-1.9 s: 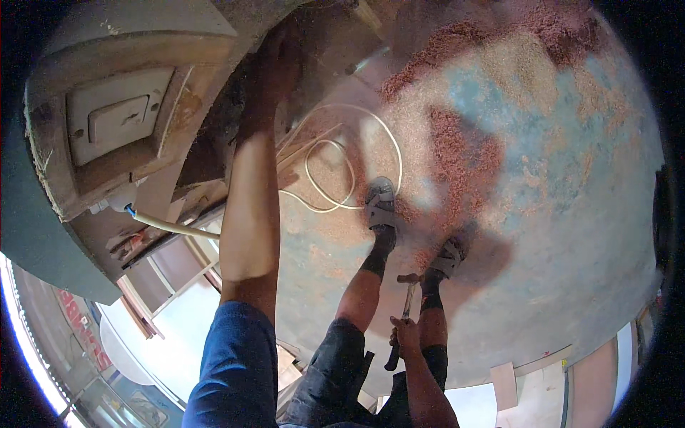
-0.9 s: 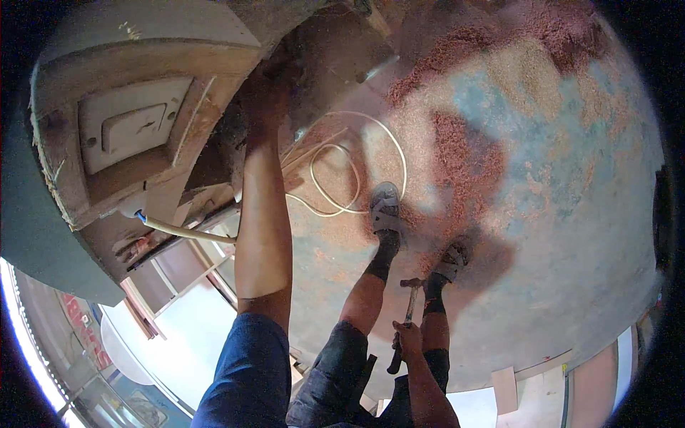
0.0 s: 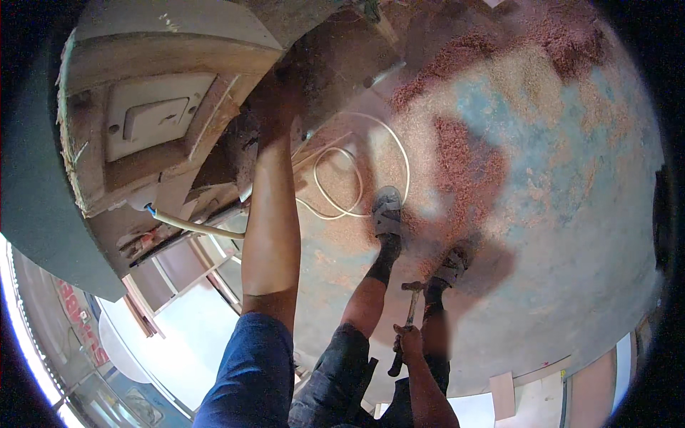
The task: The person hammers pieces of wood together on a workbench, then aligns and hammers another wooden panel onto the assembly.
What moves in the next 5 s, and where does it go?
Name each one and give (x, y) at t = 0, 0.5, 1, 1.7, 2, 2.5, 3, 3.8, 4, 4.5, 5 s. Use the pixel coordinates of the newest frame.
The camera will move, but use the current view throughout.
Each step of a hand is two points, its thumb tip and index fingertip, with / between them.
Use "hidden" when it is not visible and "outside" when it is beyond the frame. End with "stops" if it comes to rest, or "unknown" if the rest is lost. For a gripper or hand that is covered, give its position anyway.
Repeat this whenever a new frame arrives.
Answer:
ball-peen hammer with green metal shaft and black grip: (410, 318) (412, 317) (415, 313) (467, 209) (451, 170) (444, 173) (444, 181) (433, 182) (438, 182) (432, 184) (430, 183)
left hand: (297, 63)/(273, 58) (256, 91)/(243, 83) (310, 95)/(301, 79) (323, 60)/(313, 41) (252, 81)/(253, 81) (327, 75)/(326, 58) (302, 26)/(297, 16) (257, 68)/(260, 55) (272, 65)/(277, 52) (329, 76)/(327, 70) (279, 54)/(272, 41)
right hand: (394, 327)/(401, 331) (396, 327)/(403, 331) (400, 322)/(408, 327) (451, 227)/(455, 232) (439, 184)/(443, 190) (436, 185)/(438, 190) (433, 196)/(438, 203) (424, 197)/(431, 201) (427, 197)/(434, 200) (425, 202)/(432, 205) (422, 200)/(430, 204)

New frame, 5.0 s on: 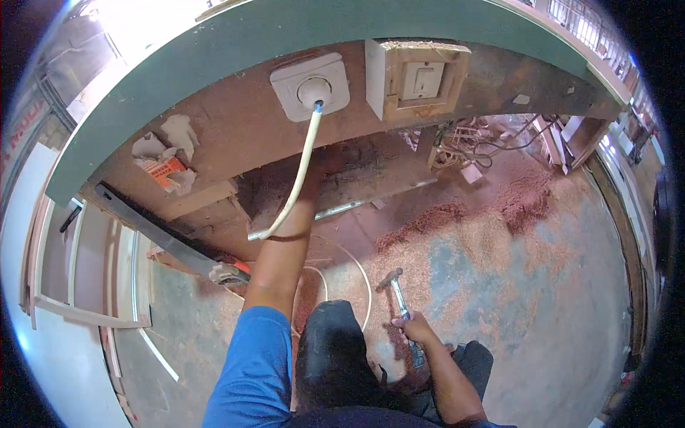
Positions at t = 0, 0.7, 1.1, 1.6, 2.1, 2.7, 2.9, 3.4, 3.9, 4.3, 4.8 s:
left hand: (349, 148)/(345, 138) (348, 148)/(344, 134) (335, 153)/(329, 137) (326, 142)/(315, 126) (326, 149)/(329, 143) (336, 159)/(331, 144) (336, 158)/(332, 144) (317, 154)/(312, 145) (320, 151)/(315, 146) (322, 156)/(317, 154) (323, 155)/(318, 156)

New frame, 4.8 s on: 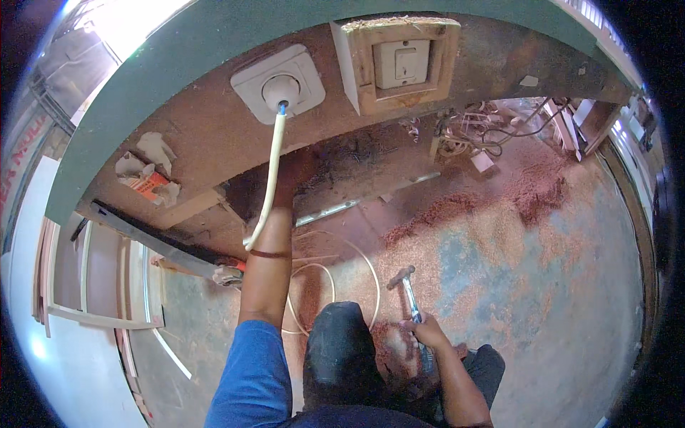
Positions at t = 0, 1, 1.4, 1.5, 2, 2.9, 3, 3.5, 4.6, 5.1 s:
left hand: (318, 150)/(314, 152) (314, 151)/(315, 149) (318, 148)/(320, 145) (317, 148)/(320, 145) (323, 155)/(325, 146) (335, 162)/(333, 156) (345, 164)/(347, 154) (331, 159)/(330, 148) (306, 134)/(305, 127) (255, 154)/(255, 148)

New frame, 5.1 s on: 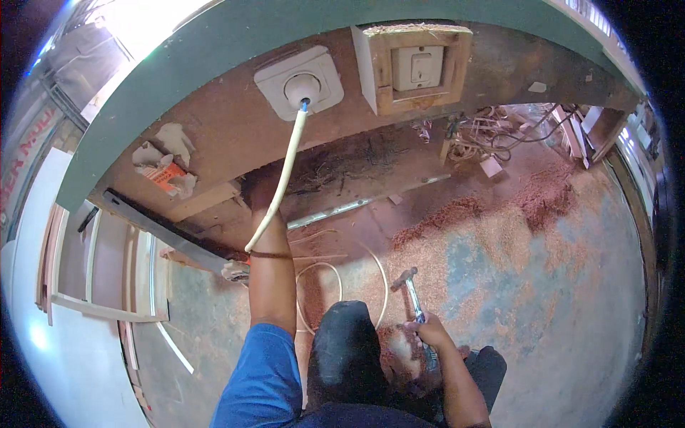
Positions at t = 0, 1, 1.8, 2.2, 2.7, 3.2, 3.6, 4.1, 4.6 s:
ball-peen hammer with green metal shaft and black grip: (416, 306) (412, 307) (412, 307) (414, 307) (416, 308) (431, 328) (523, 342) hidden outside
left hand: (269, 152)/(269, 146) (274, 150)/(274, 145) (304, 151)/(301, 146) (315, 146)/(310, 142) (325, 144)/(321, 141) (344, 160)/(345, 159) (507, 281)/(513, 274) outside (266, 2)/(264, 2)
right hand: (405, 325)/(414, 326) (403, 326)/(409, 326) (403, 326)/(411, 328) (404, 327)/(410, 326) (406, 327)/(412, 326) (417, 348)/(423, 351) (500, 360)/(504, 367) unknown

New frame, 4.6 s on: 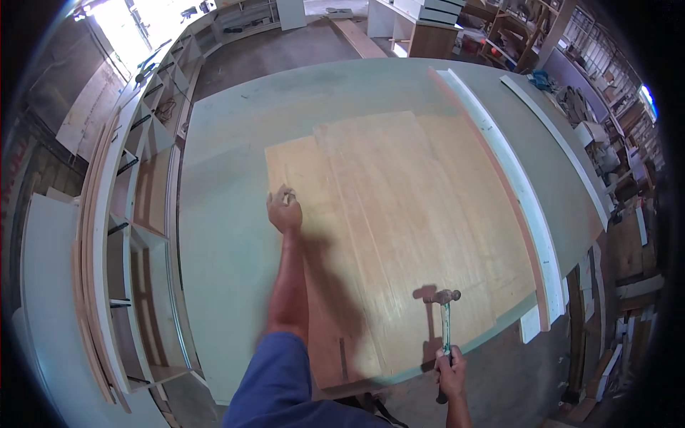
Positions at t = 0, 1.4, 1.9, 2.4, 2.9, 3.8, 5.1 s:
ball-peen hammer with green metal shaft and black grip: (445, 336) (324, 177) (325, 175) (332, 177) (339, 179) (352, 168) (332, 176)
left hand: (293, 193)/(291, 190) (304, 176)/(303, 170) (296, 178)/(282, 164) (298, 177)/(282, 162) (296, 175)/(282, 161) (265, 174)/(264, 169) (274, 171)/(270, 165)
right hand: (440, 351)/(440, 357) (331, 190)/(337, 184) (334, 190)/(340, 181) (337, 191)/(345, 181) (345, 193)/(352, 185) (363, 180)/(360, 169) (338, 192)/(341, 182)

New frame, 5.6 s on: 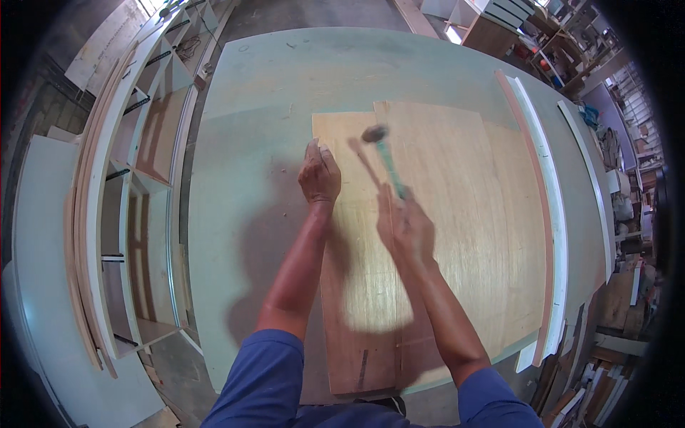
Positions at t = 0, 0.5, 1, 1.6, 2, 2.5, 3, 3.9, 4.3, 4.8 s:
ball-peen hammer with green metal shaft and black grip: (395, 180) (387, 183) (382, 182) (404, 169) (381, 178) (418, 290) (456, 342) (524, 218) (526, 207) (526, 207)
left hand: (325, 149)/(319, 141) (327, 149)/(321, 140) (331, 148)/(324, 138) (327, 150)/(318, 143) (331, 149)/(322, 142) (342, 154)/(326, 140) (356, 291)/(345, 269) (426, 321)/(405, 313) (430, 326)/(408, 317) (429, 328)/(409, 318)
right hand: (398, 200)/(404, 189) (395, 199)/(403, 189) (389, 196)/(397, 191) (395, 191)/(397, 185) (385, 196)/(392, 193) (418, 301)/(414, 298) (452, 343)/(445, 348) (512, 221)/(517, 221) (443, 134)/(452, 119) (433, 111)/(437, 106)

